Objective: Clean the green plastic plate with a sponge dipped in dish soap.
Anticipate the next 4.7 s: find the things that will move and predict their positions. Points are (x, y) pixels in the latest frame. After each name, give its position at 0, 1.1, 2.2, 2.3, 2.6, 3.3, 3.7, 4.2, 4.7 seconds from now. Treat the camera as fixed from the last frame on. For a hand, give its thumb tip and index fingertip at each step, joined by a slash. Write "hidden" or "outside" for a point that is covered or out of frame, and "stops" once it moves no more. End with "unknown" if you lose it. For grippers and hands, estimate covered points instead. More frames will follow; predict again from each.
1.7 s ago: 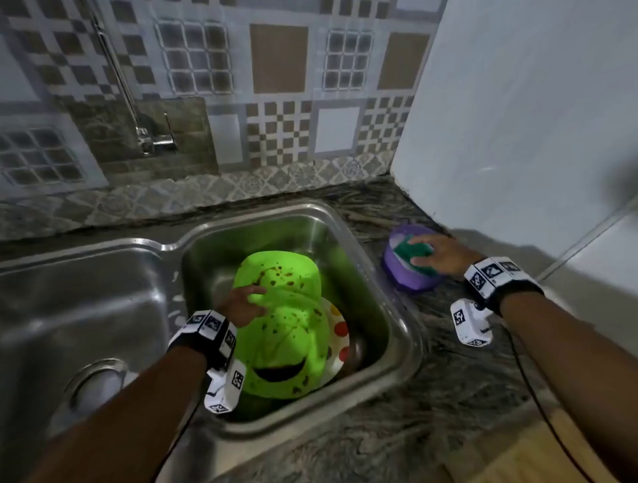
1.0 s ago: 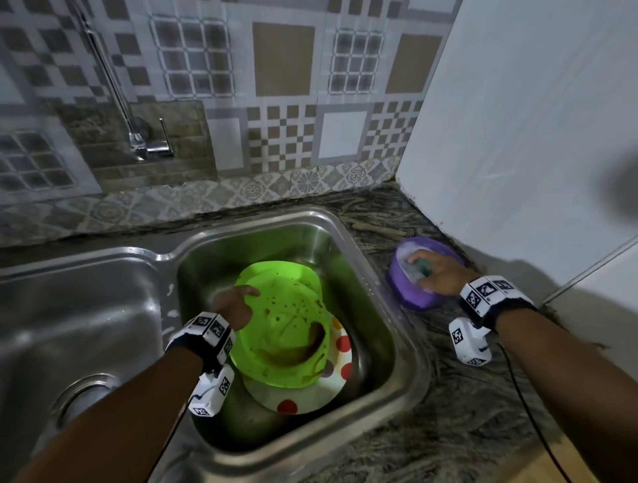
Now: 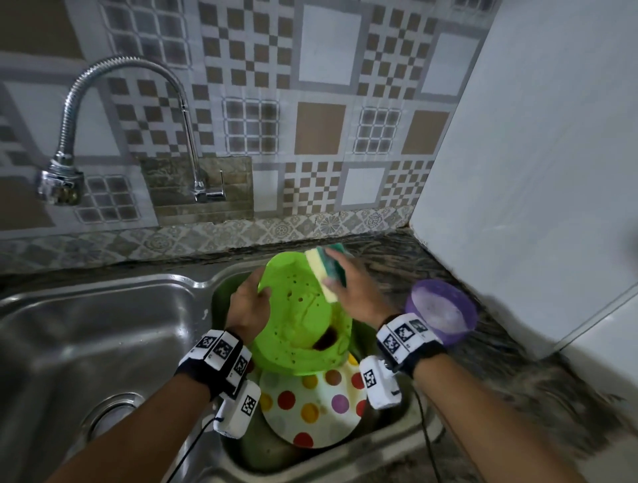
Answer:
green and yellow sponge: (327, 267) (292, 251) (296, 265) (285, 278) (268, 295) (319, 281) (318, 264) (307, 254) (285, 257)
green plastic plate: (295, 304) (297, 278) (261, 247) (260, 247) (269, 260) (281, 292) (273, 299) (278, 308) (284, 289)
left hand: (267, 289)/(273, 269) (259, 264)/(258, 240) (203, 235)/(201, 214) (205, 238)/(202, 217) (219, 256)/(228, 236) (248, 277)/(249, 274) (252, 268)/(263, 273) (250, 281)/(263, 267) (247, 268)/(251, 254)
right hand: (323, 277)/(326, 250) (291, 280)/(285, 245) (311, 291)/(293, 269) (299, 304)/(281, 281) (260, 326)/(263, 296) (313, 300)/(315, 267) (307, 276)/(319, 244) (304, 262)/(306, 235) (277, 277)/(277, 246)

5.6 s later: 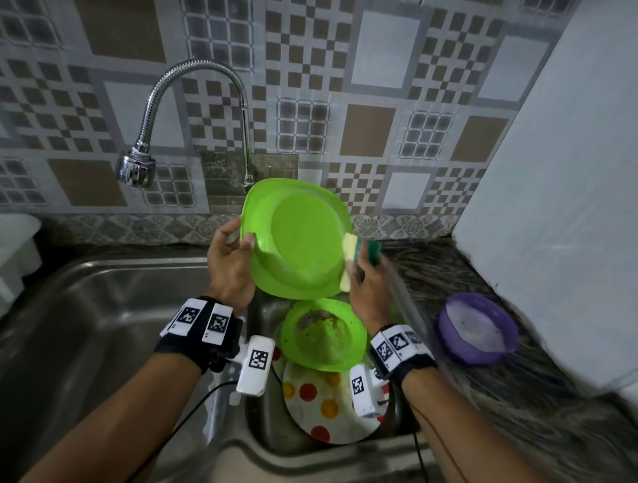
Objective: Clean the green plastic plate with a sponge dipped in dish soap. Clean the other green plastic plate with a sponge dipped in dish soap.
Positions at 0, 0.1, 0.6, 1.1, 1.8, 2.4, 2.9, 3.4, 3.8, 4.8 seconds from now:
green and yellow sponge: (360, 255) (352, 258) (267, 257) (242, 264) (269, 288) (403, 280) (470, 316) (464, 317) (472, 308) (326, 268)
green plastic plate: (297, 238) (295, 239) (264, 255) (164, 304) (178, 351) (169, 357) stops
green plastic plate: (324, 335) (324, 335) (324, 335) (324, 335) (324, 335) (324, 335) (325, 332) (324, 327) (324, 302) (322, 290)
left hand: (250, 237)/(246, 222) (252, 242)/(245, 227) (243, 266)/(228, 243) (120, 317)/(131, 299) (154, 392)/(164, 393) (282, 303)/(286, 304) (299, 343)/(296, 330) (298, 333)/(301, 321) (295, 302)/(301, 279) (284, 277)/(291, 266)
right hand: (350, 262)/(356, 243) (341, 267)/(348, 245) (261, 276)/(261, 246) (233, 270)/(245, 245) (259, 294)/(271, 272) (393, 287)/(403, 266) (467, 320)/(468, 307) (457, 321)/(456, 309) (470, 312)/(468, 298) (318, 278)/(324, 257)

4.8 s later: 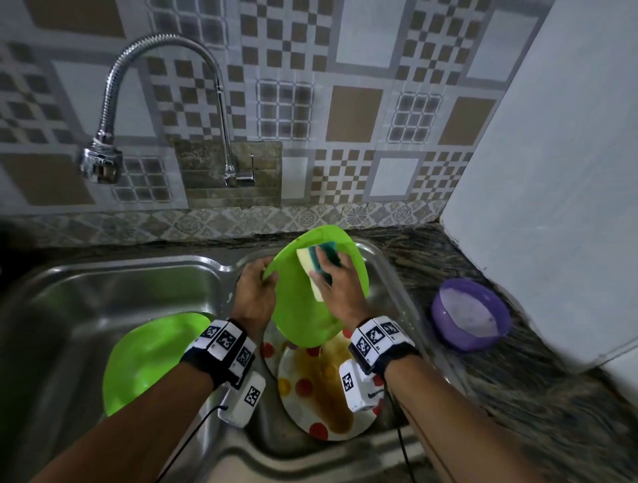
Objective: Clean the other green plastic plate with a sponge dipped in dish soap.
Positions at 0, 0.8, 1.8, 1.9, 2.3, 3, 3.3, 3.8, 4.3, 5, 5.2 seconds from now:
green and yellow sponge: (319, 263) (329, 250) (332, 240) (330, 248) (303, 282) (345, 267) (321, 261) (352, 248) (290, 257) (346, 249) (312, 277)
green plastic plate: (315, 286) (318, 281) (292, 243) (292, 242) (288, 250) (295, 289) (291, 298) (296, 295) (298, 278) (267, 249) (253, 238)
left hand: (275, 274)/(281, 262) (281, 274)/(279, 240) (243, 240)/(240, 214) (239, 241)/(236, 216) (241, 253)/(252, 243) (264, 276)/(273, 270) (274, 283)/(285, 259) (260, 272)/(261, 245) (266, 271)/(259, 249) (219, 256)/(205, 230) (208, 256)/(188, 231)
right hand: (311, 273)/(316, 251) (320, 264)/(324, 240) (345, 269)/(324, 238) (340, 279)/(324, 245) (307, 319)/(292, 284) (344, 287)/(339, 255) (310, 279)/(315, 246) (343, 258)/(349, 237) (288, 278)/(282, 248) (334, 261)/(342, 237) (297, 288)/(307, 263)

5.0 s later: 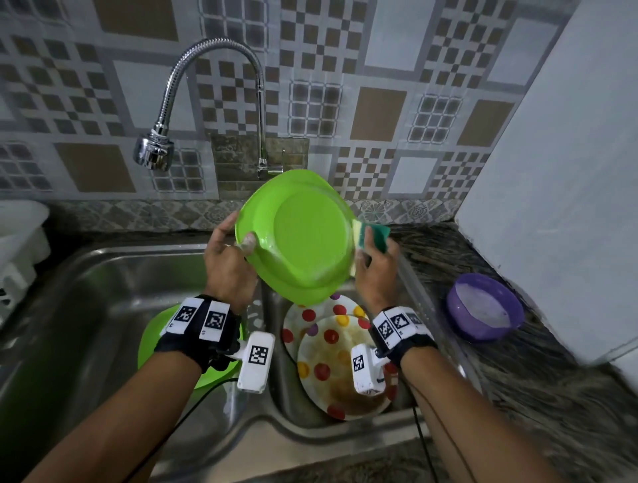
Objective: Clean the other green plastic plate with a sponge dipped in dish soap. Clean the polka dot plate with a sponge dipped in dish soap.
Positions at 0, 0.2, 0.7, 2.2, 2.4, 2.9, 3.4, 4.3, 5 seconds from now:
green and yellow sponge: (370, 239) (339, 262) (252, 260) (383, 266) (450, 269) (475, 298) (474, 295) (412, 254) (383, 245)
green plastic plate: (297, 236) (285, 226) (246, 262) (189, 338) stops
polka dot plate: (344, 367) (344, 367) (344, 367) (344, 367) (344, 367) (346, 368) (344, 355) (351, 305) (343, 267)
left hand: (256, 239)/(244, 216) (246, 239)/(228, 216) (209, 265)/(198, 238) (268, 310)/(271, 299) (322, 298)/(323, 293) (318, 334)/(314, 332) (310, 331)/(322, 323) (319, 273)/(336, 261) (304, 245)/(310, 227)
right hand: (359, 249)/(366, 228) (325, 272)/(334, 249) (247, 280)/(245, 250) (378, 276)/(383, 251) (444, 279)/(450, 257) (477, 311)/(477, 294) (476, 301)/(471, 286) (407, 263)/(411, 243) (371, 254)/(382, 234)

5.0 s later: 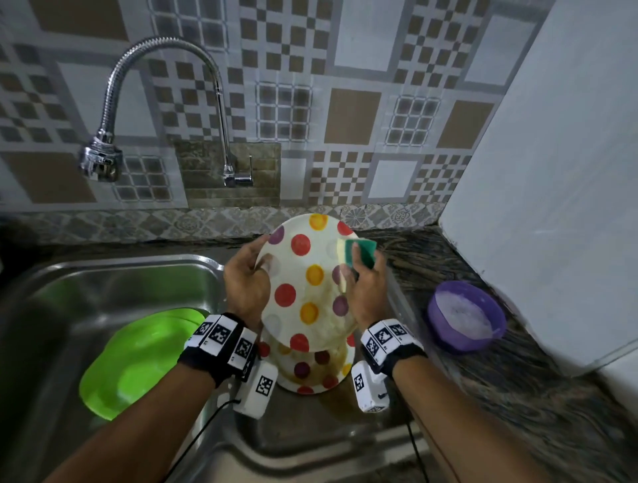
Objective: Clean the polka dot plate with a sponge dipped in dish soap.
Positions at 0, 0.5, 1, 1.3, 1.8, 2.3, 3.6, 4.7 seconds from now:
green and yellow sponge: (357, 255) (285, 272) (340, 255) (311, 288) (298, 294) (341, 276) (280, 260) (209, 296)
polka dot plate: (309, 282) (316, 274) (290, 277) (280, 257) (264, 273) (287, 293) (291, 282) (186, 249)
left hand: (269, 258)/(274, 238) (267, 260)/(276, 244) (238, 253)/(242, 238) (227, 252)/(223, 233) (237, 268)/(244, 256) (259, 275)/(270, 271) (254, 258)/(250, 243) (112, 250)/(107, 241)
right hand: (343, 264)/(355, 243) (285, 295)/(276, 275) (337, 275)/(332, 254) (306, 314)/(301, 284) (298, 321)/(288, 289) (332, 297)/(336, 267) (277, 284)/(275, 250) (211, 324)/(200, 287)

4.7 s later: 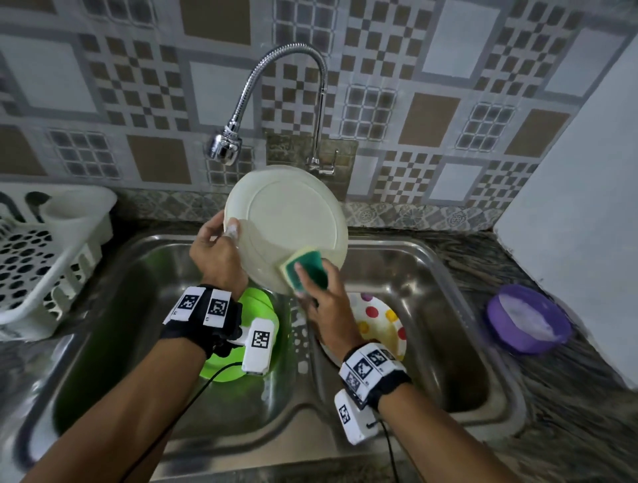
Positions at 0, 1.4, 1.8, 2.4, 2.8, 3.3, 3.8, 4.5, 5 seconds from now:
green and yellow sponge: (305, 272) (381, 269) (515, 281) (515, 309) (515, 310) (532, 284) (400, 240) (404, 246) (363, 265)
polka dot plate: (286, 229) (211, 358) stops
polka dot plate: (371, 327) (371, 327) (371, 327) (367, 332) (374, 319) (389, 296) (402, 279) (387, 260) (378, 240)
left hand: (234, 223)/(228, 216) (257, 297)/(262, 301) (355, 291)/(364, 287) (350, 335)/(335, 326) (350, 321)/(344, 311) (360, 279)/(364, 255) (367, 254)/(373, 234) (351, 236)/(352, 217) (334, 216)/(337, 200)
right hand: (303, 296)/(300, 263) (372, 279)/(379, 256) (503, 288)/(512, 270) (510, 324)/(507, 305) (513, 322)/(507, 305) (525, 289)/(521, 273) (395, 250)/(401, 227) (394, 254)/(404, 231) (370, 287)/(357, 265)

